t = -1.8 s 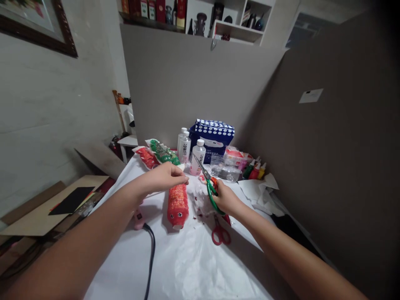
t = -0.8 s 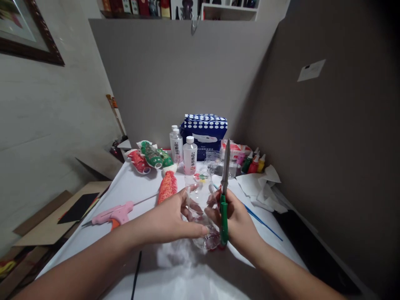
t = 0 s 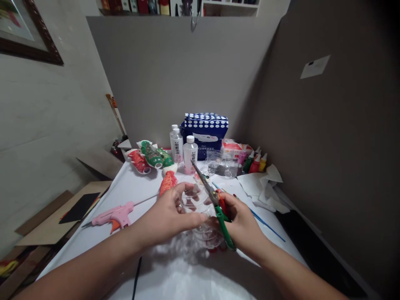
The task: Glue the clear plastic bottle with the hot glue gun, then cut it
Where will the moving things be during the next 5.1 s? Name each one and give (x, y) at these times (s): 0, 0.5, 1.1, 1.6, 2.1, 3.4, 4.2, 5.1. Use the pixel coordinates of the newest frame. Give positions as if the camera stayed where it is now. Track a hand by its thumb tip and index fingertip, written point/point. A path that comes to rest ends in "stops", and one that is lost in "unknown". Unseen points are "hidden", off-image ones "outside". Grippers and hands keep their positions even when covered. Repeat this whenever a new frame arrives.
green and red handled scissors: (216, 204) (222, 199) (220, 197) (214, 204) (216, 201) (211, 229) (213, 220) (214, 220)
clear plastic bottle: (201, 215) (198, 206) (188, 199) (184, 207) (189, 209) (182, 158) (206, 168) (207, 167)
left hand: (209, 216)/(202, 194) (198, 201)/(192, 182) (188, 203)/(185, 175) (169, 214)/(179, 177) (185, 209)/(192, 169) (147, 156)/(154, 157) (179, 177)/(183, 182) (186, 186)/(178, 192)
right hand: (206, 218)/(211, 208) (209, 213)/(212, 202) (210, 200)/(208, 205) (219, 207)/(199, 212) (207, 226)/(200, 209) (205, 259)/(209, 246) (206, 233)/(205, 232) (212, 232)/(208, 237)

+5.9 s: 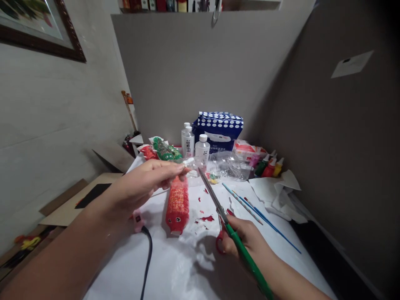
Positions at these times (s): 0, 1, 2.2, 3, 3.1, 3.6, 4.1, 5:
green and red handled scissors: (226, 222) (227, 223) (227, 219) (228, 219) (228, 219) (226, 223) (227, 225) (234, 218)
clear plastic bottle: (220, 165) (221, 169) (226, 165) (224, 171) (224, 172) (216, 175) (219, 171) (232, 162)
left hand: (190, 168)/(190, 176) (199, 179)/(184, 198) (199, 172)/(189, 187) (203, 184)/(204, 195) (201, 185)/(200, 198) (201, 184)/(194, 204) (205, 181)/(201, 199) (211, 186)/(211, 209)
right hand: (214, 241)/(227, 247) (230, 238)/(222, 248) (237, 240)/(214, 232) unknown

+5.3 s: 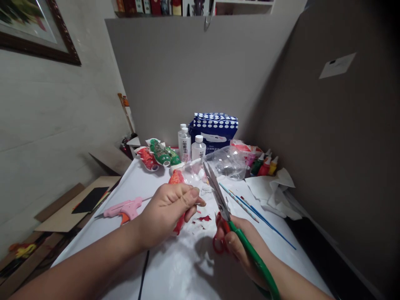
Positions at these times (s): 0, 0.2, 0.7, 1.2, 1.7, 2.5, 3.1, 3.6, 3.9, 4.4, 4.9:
clear plastic bottle: (219, 164) (208, 165) (213, 157) (208, 158) (207, 157) (219, 162) (215, 162) (217, 167) (216, 167) (215, 166) (216, 172)
left hand: (203, 187)/(201, 211) (198, 189)/(190, 217) (179, 187)/(184, 180) (182, 166)/(183, 177) (181, 168)/(186, 192) (193, 176)/(197, 188) (185, 168)/(191, 180) (196, 177)/(195, 193) (195, 177)/(198, 191) (193, 176)/(187, 199) (197, 185)/(203, 196)
right hand: (224, 232)/(223, 245) (224, 233)/(225, 251) (215, 241)/(228, 243) (210, 235)/(217, 237) (210, 241)/(208, 233) (214, 229)/(223, 238) (213, 233)/(218, 235) (223, 229)/(216, 237) (222, 232)/(220, 245) (225, 241)/(213, 238) (229, 237)/(220, 246)

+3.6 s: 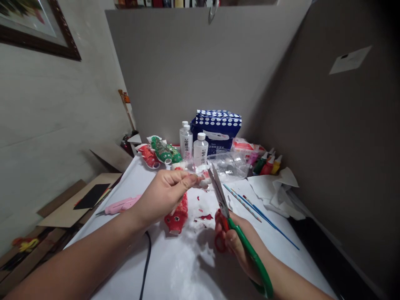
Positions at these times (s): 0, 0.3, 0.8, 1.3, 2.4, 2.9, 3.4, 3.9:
green and red handled scissors: (227, 217) (227, 220) (225, 221) (227, 222) (236, 226) (224, 228) (229, 231) (220, 227)
clear plastic bottle: (222, 165) (220, 165) (220, 164) (220, 171) (222, 176) (214, 192) stops
left hand: (201, 176)/(198, 192) (199, 176)/(202, 190) (197, 175)/(191, 198) (202, 184)/(207, 195) (188, 181)/(188, 193) (189, 184)/(178, 197) (188, 179)/(180, 193) (191, 182)/(182, 200)
right hand: (228, 230)/(220, 236) (228, 233)/(224, 245) (231, 242)/(216, 238) (235, 238)/(224, 246) (233, 252)/(237, 255) (226, 262)/(220, 245) (218, 253)/(234, 253) (221, 256)/(218, 246)

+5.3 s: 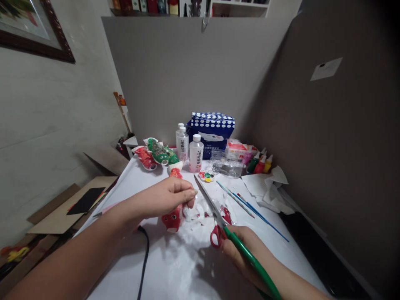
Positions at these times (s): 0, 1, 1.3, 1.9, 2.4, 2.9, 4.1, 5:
green and red handled scissors: (224, 227) (215, 193) (227, 182) (252, 140) (242, 144) (250, 139) (233, 197) (250, 191)
clear plastic bottle: (201, 203) (203, 202) (217, 202) (229, 163) stops
small clear plastic piece: (189, 208) (151, 162) (148, 162) (148, 160) (152, 161) (164, 164) (210, 227) (204, 203)
left hand: (200, 192)/(190, 207) (155, 149)/(152, 162) (148, 147)/(147, 160) (148, 146)/(148, 157) (154, 149)/(155, 157) (160, 157)/(163, 165) (216, 236)/(214, 231) (208, 191)/(204, 202)
right hand: (213, 242)/(230, 253) (221, 205)/(217, 197) (235, 194)/(231, 186) (250, 142)/(253, 139) (242, 147)/(244, 143) (241, 146)/(247, 147) (217, 209)/(228, 206) (230, 203)/(231, 202)

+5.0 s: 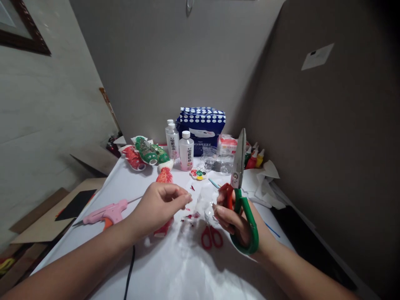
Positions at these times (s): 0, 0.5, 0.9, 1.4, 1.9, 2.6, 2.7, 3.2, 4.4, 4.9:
green and red handled scissors: (238, 192) (220, 204) (211, 215) (228, 201) (238, 194) (223, 198) (224, 198) (239, 191) (228, 194) (228, 194)
small clear plastic piece: (189, 208) (195, 223) (196, 230) (191, 231) (192, 229) (194, 235) (193, 235) (196, 234) (200, 236) (189, 216)
small clear plastic piece: (212, 212) (205, 222) (204, 228) (207, 222) (208, 222) (206, 228) (206, 228) (210, 223) (212, 231) hidden
left hand: (193, 195)/(189, 206) (199, 226)/(194, 227) (199, 236)/(194, 236) (192, 236)/(198, 228) (189, 237)/(188, 236) (192, 240)/(198, 242) (192, 238)/(197, 240) (196, 233)/(202, 223) (196, 241)/(195, 242) (190, 210)/(180, 223)
right hand: (216, 207)/(218, 205) (203, 220)/(209, 216) (199, 233)/(208, 221) (207, 216)/(215, 214) (215, 201)/(223, 202) (207, 222)/(212, 212) (208, 220)/(213, 211) (215, 206)/(224, 203) (210, 212)/(218, 209) (211, 202)/(221, 211)

